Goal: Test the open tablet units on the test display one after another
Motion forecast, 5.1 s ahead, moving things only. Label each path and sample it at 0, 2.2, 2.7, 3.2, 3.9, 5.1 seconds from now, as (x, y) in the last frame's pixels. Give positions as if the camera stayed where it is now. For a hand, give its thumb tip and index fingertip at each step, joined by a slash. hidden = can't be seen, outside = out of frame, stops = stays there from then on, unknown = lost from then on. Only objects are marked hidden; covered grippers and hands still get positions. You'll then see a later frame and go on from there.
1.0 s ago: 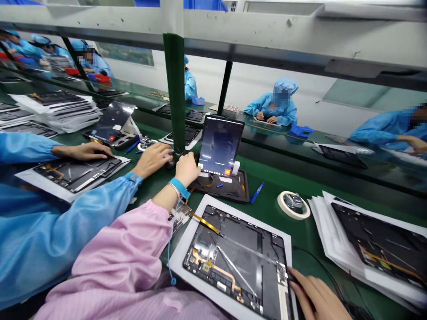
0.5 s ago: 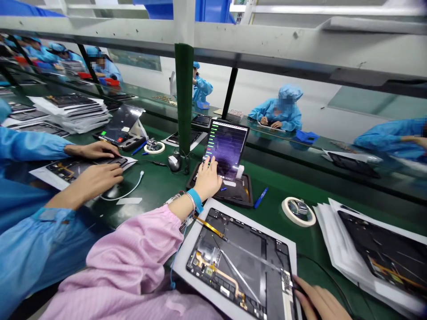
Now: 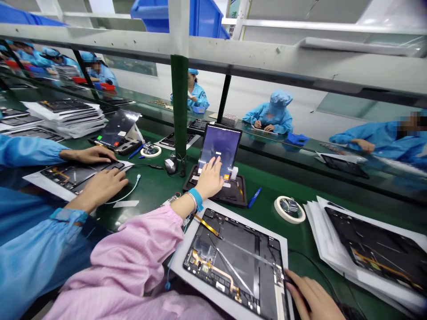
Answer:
open tablet housing on white sheet: hidden (238, 272) (239, 270) (233, 264) (232, 267) (235, 268)
black audio plug cable: (312, 262) (312, 262) (312, 262) (312, 262) (296, 277) (293, 281)
left hand: (220, 176)/(222, 163) (265, 235)/(254, 235) stops

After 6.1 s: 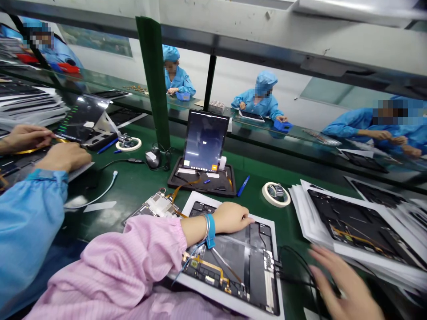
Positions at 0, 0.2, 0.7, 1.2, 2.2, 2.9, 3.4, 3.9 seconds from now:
open tablet housing on white sheet: (230, 256) (230, 256) (230, 255) (223, 252) (217, 255) (219, 257) (223, 259) (215, 247)
blue pen: (243, 186) (243, 186) (243, 186) (257, 196) (302, 255) (244, 195) stops
left hand: (254, 221)/(244, 221) (255, 222)/(244, 222) (255, 217)/(246, 214) (183, 162)/(181, 158) (208, 233)/(203, 231) (208, 228)/(208, 232) (215, 210)/(216, 214) (212, 172)/(212, 172)

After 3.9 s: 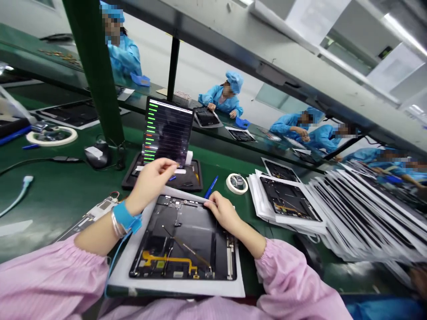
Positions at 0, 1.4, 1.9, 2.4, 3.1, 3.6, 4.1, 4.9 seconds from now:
open tablet housing on white sheet: (185, 240) (203, 144) stops
open tablet housing on white sheet: (289, 198) (295, 204) (302, 203) (275, 223) (189, 239) (186, 241) stops
orange flex ribbon cable: (151, 214) (151, 214) (151, 214) (151, 214) (179, 203) hidden hidden hidden
left hand: (178, 167)/(178, 167) (272, 209)/(271, 213) (302, 193)/(303, 196) (254, 205)/(253, 215) (180, 202)/(181, 203) (169, 212)/(173, 216) (168, 216)/(171, 219) (174, 218)/(172, 220)
right hand: (208, 200)/(212, 203) (279, 215)/(275, 204) (297, 217)/(292, 209) (304, 233)/(288, 229) (225, 216)/(224, 207) (176, 218)/(179, 219) stops

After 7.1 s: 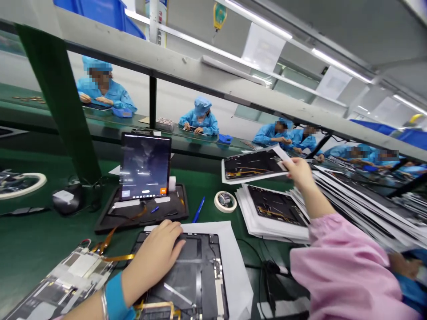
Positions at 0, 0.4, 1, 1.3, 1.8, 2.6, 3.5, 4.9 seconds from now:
open tablet housing on white sheet: (180, 276) (176, 280) (178, 280) (180, 283) (180, 283) (186, 287) (180, 284) hidden
open tablet housing on white sheet: (255, 164) (276, 202) (268, 206) stops
black USB test cable: hidden (253, 281) (253, 281) (234, 291) (229, 277) (221, 277) (230, 280) hidden
left hand: (181, 239)/(184, 236) (201, 244)/(196, 243) (212, 236)/(197, 238) (211, 238)/(198, 241) (211, 237)/(197, 241) (206, 233)/(198, 237) (206, 235)/(196, 241) (137, 198)/(135, 180)
right hand: (283, 160)/(282, 164) (310, 205)/(313, 206) (249, 260)/(241, 258) (237, 299)/(234, 288) (234, 281)/(229, 280) (230, 283)/(225, 269) (235, 279)/(229, 263) unknown

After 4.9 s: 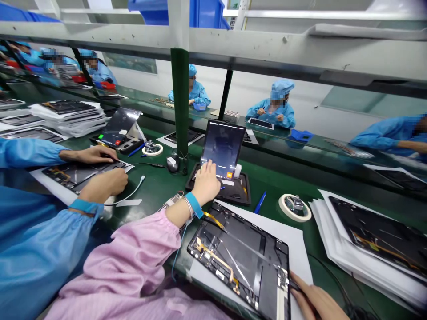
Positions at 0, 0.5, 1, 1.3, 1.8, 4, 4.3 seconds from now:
open tablet housing on white sheet: hidden hidden hidden (244, 269) (239, 262) (238, 264) (238, 260)
black USB test cable: hidden hidden hidden (298, 293) hidden outside outside
black audio plug cable: hidden hidden hidden hidden (310, 267) (295, 293) (291, 288)
left hand: (214, 177)/(213, 163) (219, 177)/(218, 162) (225, 171)/(227, 157) (259, 221)/(258, 218) (266, 234)/(257, 233) stops

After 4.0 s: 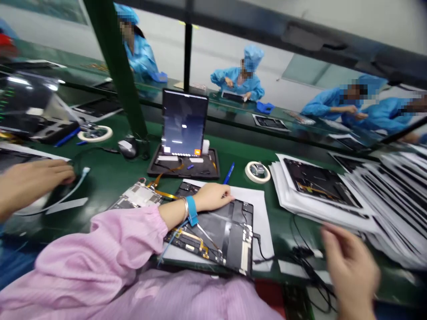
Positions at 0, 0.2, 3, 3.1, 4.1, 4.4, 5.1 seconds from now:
open tablet housing on white sheet: (210, 231) (209, 227) (212, 233) (212, 232) (201, 225) stops
blue pen: (229, 173) (229, 173) (229, 173) (229, 173) (284, 196) (271, 226) (274, 220)
left hand: (234, 198)/(227, 199) (233, 199)/(226, 200) (235, 198)/(228, 198) (235, 198)/(228, 198) (171, 145)/(161, 147) (202, 177)/(190, 176) (193, 207)/(187, 208)
right hand: (302, 234)/(298, 226) (248, 231)/(254, 245) unknown

